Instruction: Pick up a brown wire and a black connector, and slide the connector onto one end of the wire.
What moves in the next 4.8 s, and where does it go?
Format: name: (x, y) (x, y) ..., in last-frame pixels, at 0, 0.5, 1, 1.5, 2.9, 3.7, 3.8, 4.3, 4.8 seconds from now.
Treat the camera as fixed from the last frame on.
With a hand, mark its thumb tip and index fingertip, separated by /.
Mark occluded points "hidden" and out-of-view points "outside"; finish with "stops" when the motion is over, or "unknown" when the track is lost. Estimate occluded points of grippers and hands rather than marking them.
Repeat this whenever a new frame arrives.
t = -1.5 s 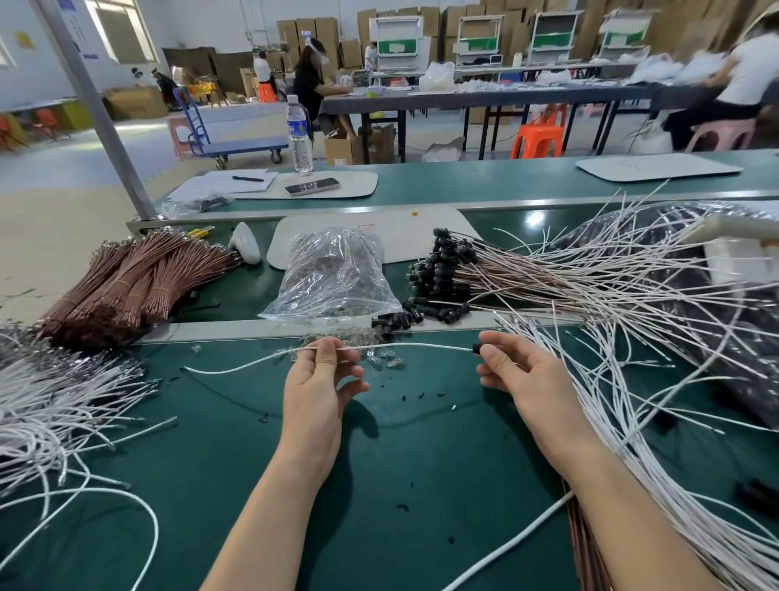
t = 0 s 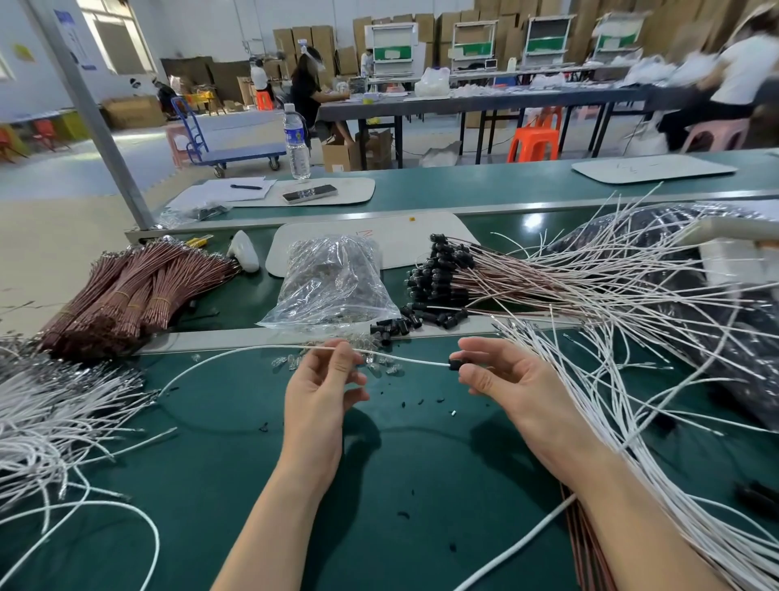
white wire: (302, 347) (308, 345) (321, 357) (349, 374) (491, 362) (615, 310) (614, 312) (606, 313) (576, 314)
black connector: (458, 363) (457, 362) (446, 361) (446, 370) (434, 375) (591, 309) (582, 311) (569, 314) (545, 315)
left hand: (347, 345)/(352, 346) (366, 350)/(377, 361) (391, 357)/(399, 357) (438, 371)/(444, 369) (420, 358)/(442, 375) (553, 416)/(526, 424) (546, 419)/(538, 417) (554, 428)/(543, 425) (359, 357)/(365, 349)
right hand: (462, 369)/(459, 340) (455, 372)/(455, 336) (451, 371)/(447, 338) (457, 366)/(443, 356) (437, 383)/(431, 356) (600, 307)/(600, 295) (592, 308)/(592, 298) (579, 309)/(578, 301) (556, 318)/(546, 305)

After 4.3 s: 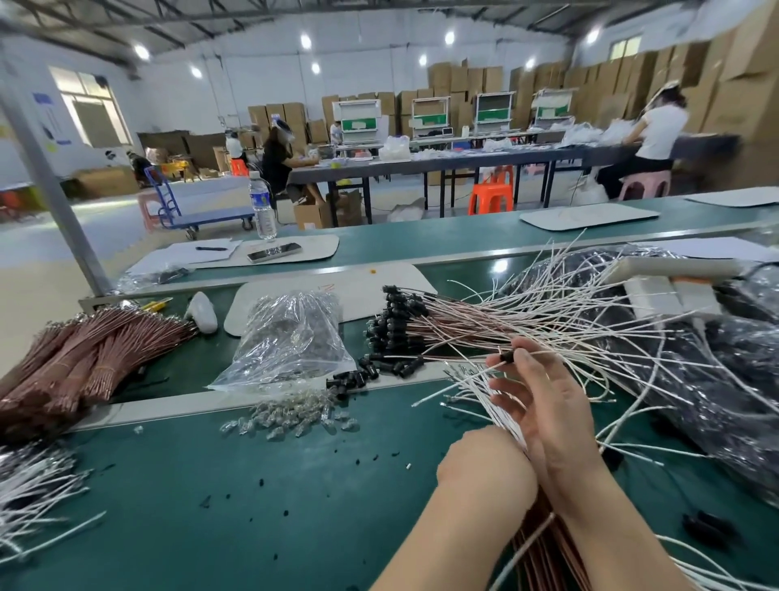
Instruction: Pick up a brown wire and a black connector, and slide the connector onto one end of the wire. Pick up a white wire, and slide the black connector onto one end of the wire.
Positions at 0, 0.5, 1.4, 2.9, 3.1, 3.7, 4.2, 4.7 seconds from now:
white wire: (538, 353) (511, 356) (441, 390) (405, 418) (416, 407) (454, 406) (476, 387) (480, 380)
black connector: (506, 356) (483, 359) (422, 393) (382, 422) (374, 418) (380, 419) (404, 416) (413, 411)
brown wire: hidden (301, 425) (312, 412) (366, 423) (398, 407) (452, 402) (473, 389) (474, 383)
left hand: (507, 474)/(499, 472) (308, 415)/(314, 407) (316, 415)/(320, 404) (374, 426)/(377, 418) (367, 422)/(371, 416) (366, 420)/(367, 413) (366, 431)/(364, 412) (366, 425)/(371, 418)
right hand: (515, 351)/(512, 343) (493, 362)/(484, 349) (428, 398)/(418, 385) (391, 415)/(380, 408) (411, 397)/(400, 397) (402, 407)/(393, 401) (421, 407)/(413, 395) (427, 402)/(420, 392)

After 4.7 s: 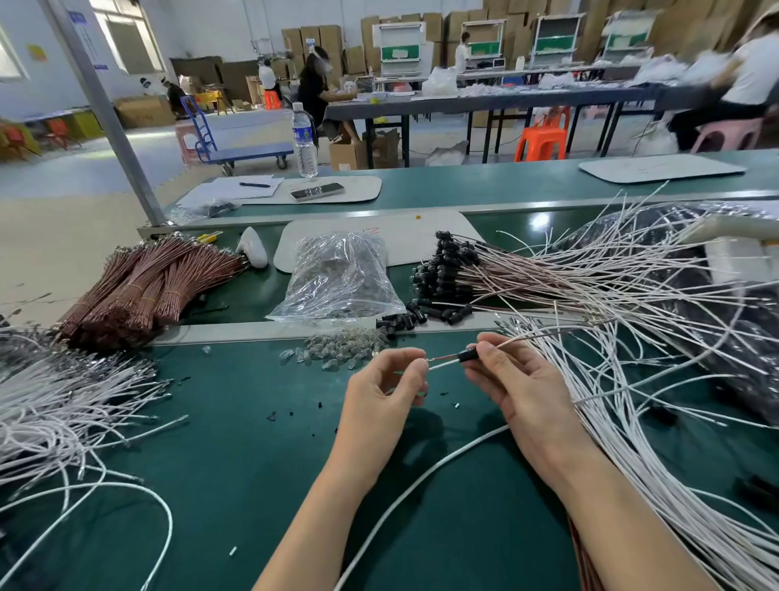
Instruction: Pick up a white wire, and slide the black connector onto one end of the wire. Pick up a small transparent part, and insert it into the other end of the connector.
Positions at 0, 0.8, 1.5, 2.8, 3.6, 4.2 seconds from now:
white wire: (542, 331) (548, 325) (559, 354) (565, 359) stops
black connector: (469, 355) (466, 348) (481, 367) (489, 367) (497, 361) (499, 361)
brown wire: (536, 334) (541, 326) (556, 355) (563, 359) stops
left hand: (422, 363)/(426, 358) (413, 363)/(423, 383) (425, 371)/(433, 390) (375, 349)/(380, 352) (429, 374)/(429, 358) (433, 371)/(438, 366)
right hand: (484, 348)/(477, 337) (480, 332)/(474, 314) (443, 374)/(447, 355) (452, 373)/(440, 373) (462, 364)/(447, 368) (462, 363)/(449, 365)

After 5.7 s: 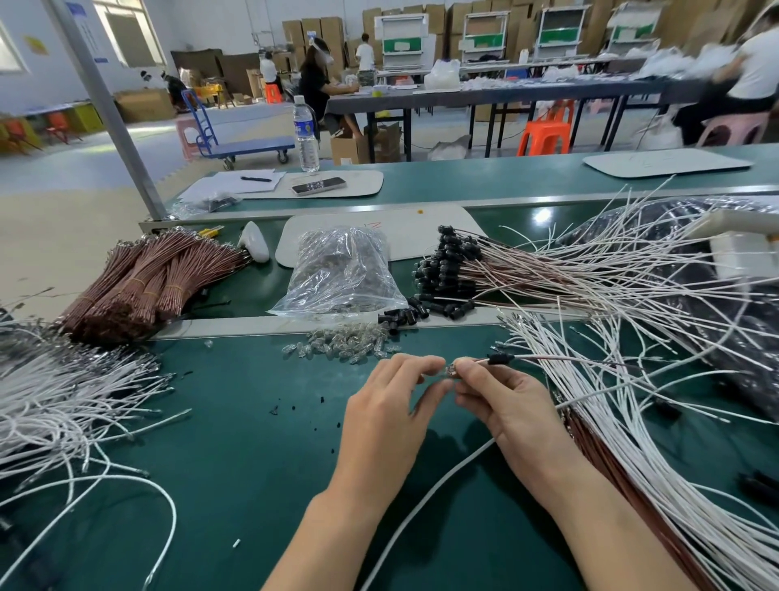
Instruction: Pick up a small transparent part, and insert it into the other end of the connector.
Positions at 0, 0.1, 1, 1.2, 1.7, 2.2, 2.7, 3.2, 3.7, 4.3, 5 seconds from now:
white wire: (570, 358) (570, 359) (561, 343) (560, 345) (540, 323) (536, 321) (534, 340) (542, 356) (545, 366) (541, 372) (536, 371)
black connector: (499, 359) (498, 360) (490, 360) (492, 360) (476, 352) (467, 358) (454, 367) (448, 367) (449, 369) (425, 374) (417, 371)
brown wire: (566, 358) (566, 359) (558, 344) (556, 345) (536, 322) (531, 320) (530, 335) (542, 351) (545, 360) (541, 369) (536, 373)
left hand: (445, 380)/(441, 363) (445, 383)/(441, 363) (448, 391)/(441, 382) (449, 388)/(444, 375) (444, 383)/(434, 379) (444, 386)/(436, 382) (444, 386)/(438, 381) (438, 381)/(438, 365) (440, 379)/(440, 365) (443, 371)/(442, 371) (436, 369)/(417, 355)
right hand: (463, 362)/(450, 364) (462, 364)/(447, 365) (456, 367)/(440, 372) (457, 369)/(441, 374) (481, 346)/(459, 345) (478, 354)/(464, 333) (467, 364)/(456, 345) (462, 363)/(445, 353) (466, 365)/(462, 355) (457, 367)/(451, 363) (459, 364)/(452, 369)

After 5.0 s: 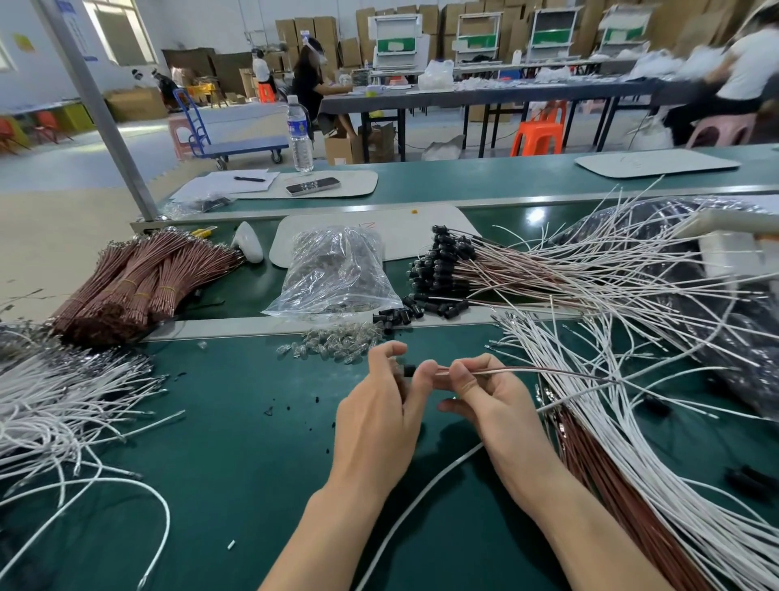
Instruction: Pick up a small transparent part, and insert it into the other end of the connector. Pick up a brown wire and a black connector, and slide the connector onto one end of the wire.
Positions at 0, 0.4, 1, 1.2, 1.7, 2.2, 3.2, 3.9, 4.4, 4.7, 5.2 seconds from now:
white wire: (529, 369) (530, 372) (527, 373) (528, 366) (526, 383) (515, 374) (578, 286) hidden hidden hidden hidden
black connector: (411, 370) (407, 374) (402, 369) (418, 363) (412, 369) (393, 362) (455, 287) hidden hidden hidden hidden
brown wire: (529, 370) (530, 373) (527, 373) (528, 363) (525, 378) (515, 373) (578, 289) hidden hidden hidden hidden
brown wire: hidden hidden hidden hidden hidden hidden hidden hidden (601, 290) (465, 286) (420, 382)
left hand: (431, 368)/(412, 354) (425, 369)/(408, 391) (418, 362)/(417, 383) (426, 369)/(427, 364) (431, 368)/(419, 383) (409, 354)/(409, 388) (476, 289)/(475, 300) (608, 438)/(628, 439) (601, 297)/(598, 297) (423, 281)/(426, 285) (412, 391)/(410, 385)
right hand: (454, 363)/(447, 368) (454, 366)/(446, 370) (451, 364)/(441, 367) (449, 357)/(433, 354) (445, 365)/(426, 358) (451, 364)/(432, 353) (585, 276)/(577, 288) (596, 321)/(569, 315) (618, 254)/(598, 261) (548, 311)/(526, 314) (441, 370)/(427, 370)

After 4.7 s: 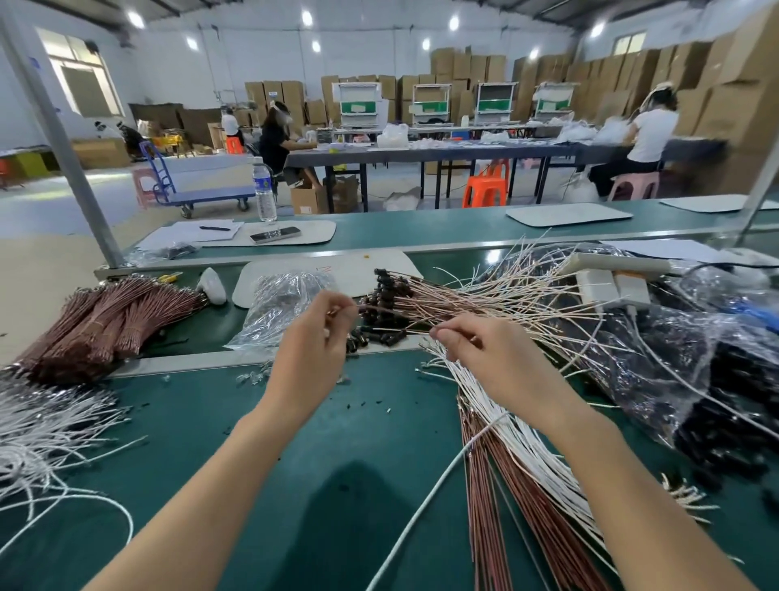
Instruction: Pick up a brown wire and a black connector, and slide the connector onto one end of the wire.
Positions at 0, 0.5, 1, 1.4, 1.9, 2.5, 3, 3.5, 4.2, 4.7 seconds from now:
brown wire: (383, 313) (357, 394) (272, 393) (272, 388) (273, 387) (276, 386) (275, 384) (276, 387) (296, 394) (320, 407)
black connector: hidden hidden hidden hidden hidden hidden hidden hidden (384, 351) (399, 367)
handful of black connectors: (354, 342) (354, 342) (354, 342) (354, 342) hidden hidden hidden (342, 344) (363, 367) (363, 367)
left hand: (353, 311)/(354, 314) (349, 401)/(349, 397) (286, 371)/(298, 381) (283, 367)/(295, 383) (284, 366)/(296, 382) (285, 366)/(297, 382) (287, 367)/(296, 383) (286, 367)/(297, 382) (310, 376)/(316, 382) (341, 396)/(344, 396)
right hand: (441, 329)/(429, 333) (373, 383)/(363, 384) (372, 341)/(392, 324) (349, 333)/(355, 325) (328, 328)/(358, 323) (329, 332)/(352, 332) (328, 331)/(354, 332) (334, 342)/(338, 341) (387, 352)/(374, 340) (405, 370)/(405, 348)

